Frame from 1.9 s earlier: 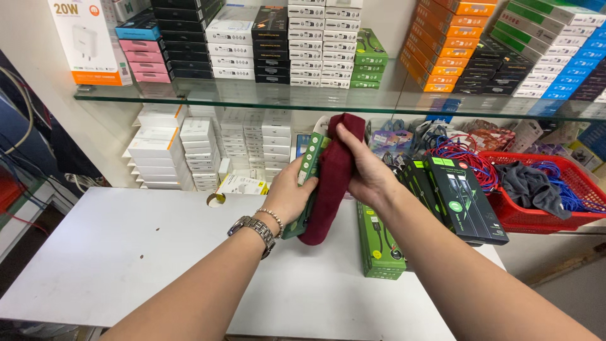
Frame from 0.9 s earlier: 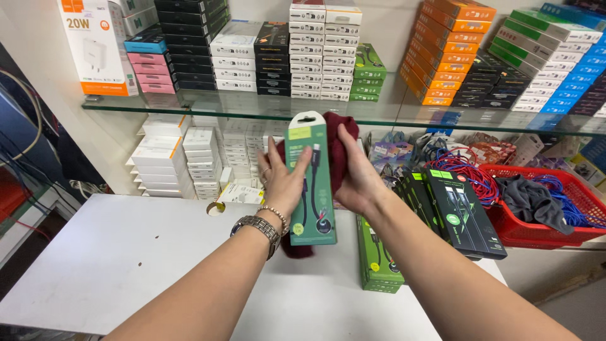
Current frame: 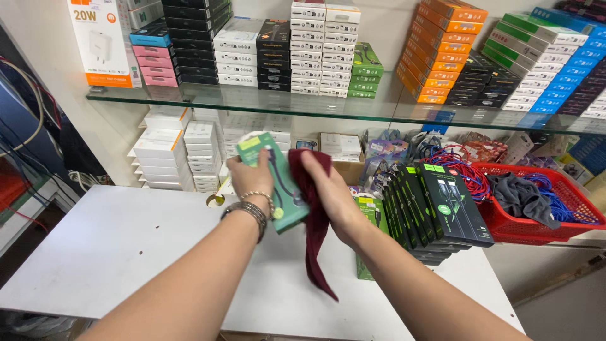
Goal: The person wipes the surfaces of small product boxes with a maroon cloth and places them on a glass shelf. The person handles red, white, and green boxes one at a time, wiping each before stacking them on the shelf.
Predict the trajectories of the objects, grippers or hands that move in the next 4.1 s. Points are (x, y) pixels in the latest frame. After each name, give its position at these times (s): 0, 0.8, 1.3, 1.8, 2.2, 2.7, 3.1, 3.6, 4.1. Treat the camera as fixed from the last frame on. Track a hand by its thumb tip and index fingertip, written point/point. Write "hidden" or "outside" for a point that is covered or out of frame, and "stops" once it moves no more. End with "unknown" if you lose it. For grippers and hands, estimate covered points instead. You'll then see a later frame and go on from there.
maroon cloth: (314, 210) (312, 263) stops
dark green cable box: (274, 182) (304, 171) (367, 96) (370, 51) (367, 47) (369, 52) stops
light green cable box: (370, 227) (370, 227) (370, 227) (370, 227) (370, 227) (370, 227) (370, 227) (367, 231) (299, 186)
left hand: (264, 151)/(242, 158) (303, 156)/(288, 135) (341, 128)/(337, 121) (364, 67)/(355, 65) (354, 74)/(351, 74) (363, 82)/(356, 88) (357, 170)/(352, 184) (368, 233)/(354, 238) (298, 182)/(306, 182)
right hand: (305, 159)/(295, 169) (317, 207)/(314, 197) (368, 132)/(376, 117) (373, 72)/(378, 58) (372, 73)/(375, 54) (380, 73)/(398, 43) (386, 149)/(380, 148) (377, 223)/(377, 224) (309, 276)/(313, 239)

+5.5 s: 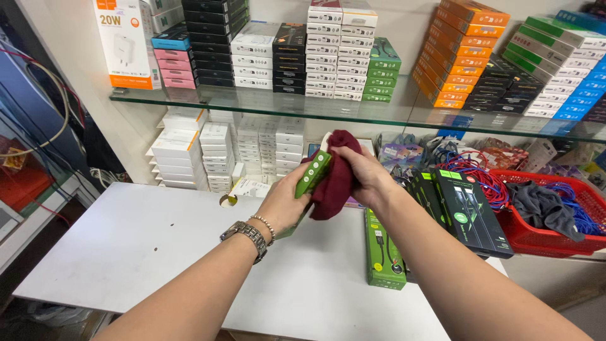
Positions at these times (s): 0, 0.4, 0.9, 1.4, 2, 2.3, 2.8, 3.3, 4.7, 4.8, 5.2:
maroon cloth: (335, 177) (333, 168) (321, 169) (313, 188) (324, 259) (332, 263) stops
light green cable box: (312, 180) (305, 190) (300, 178) (287, 180) (303, 189) (311, 181) (392, 85) (391, 47) (395, 45) (395, 45) hidden
left hand: (309, 195)/(315, 161) (310, 196)/(313, 163) (293, 135)/(280, 137) (265, 184)/(271, 185) (286, 164)/(288, 166) (314, 170)/(298, 142) (362, 124)/(357, 116) (381, 60)/(374, 66) (380, 143)/(375, 153) (372, 169)/(366, 178) (372, 226)/(369, 238)
right hand: (337, 146)/(340, 141) (330, 143)/(336, 139) (312, 148)/(317, 140) (305, 164)/(323, 149) (320, 281)/(319, 255) (343, 190)/(329, 191) (398, 118)/(397, 110) (394, 73)/(399, 58) (405, 147)/(410, 139) (397, 171)/(402, 167) (387, 229)/(390, 235)

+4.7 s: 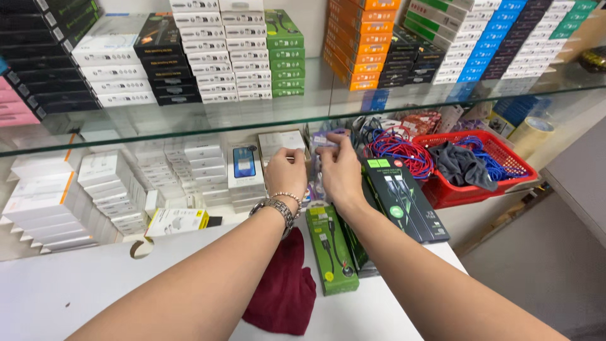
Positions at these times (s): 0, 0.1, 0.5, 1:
light green cable box: (330, 246) (330, 246) (329, 248) (312, 240)
left hand: (299, 148)/(297, 159) (299, 174)/(297, 185) (315, 231)/(316, 243) (310, 228)/(311, 231)
right hand: (326, 149)/(330, 137) (325, 176)/(330, 168) (328, 240)/(334, 242) (327, 246)/(332, 225)

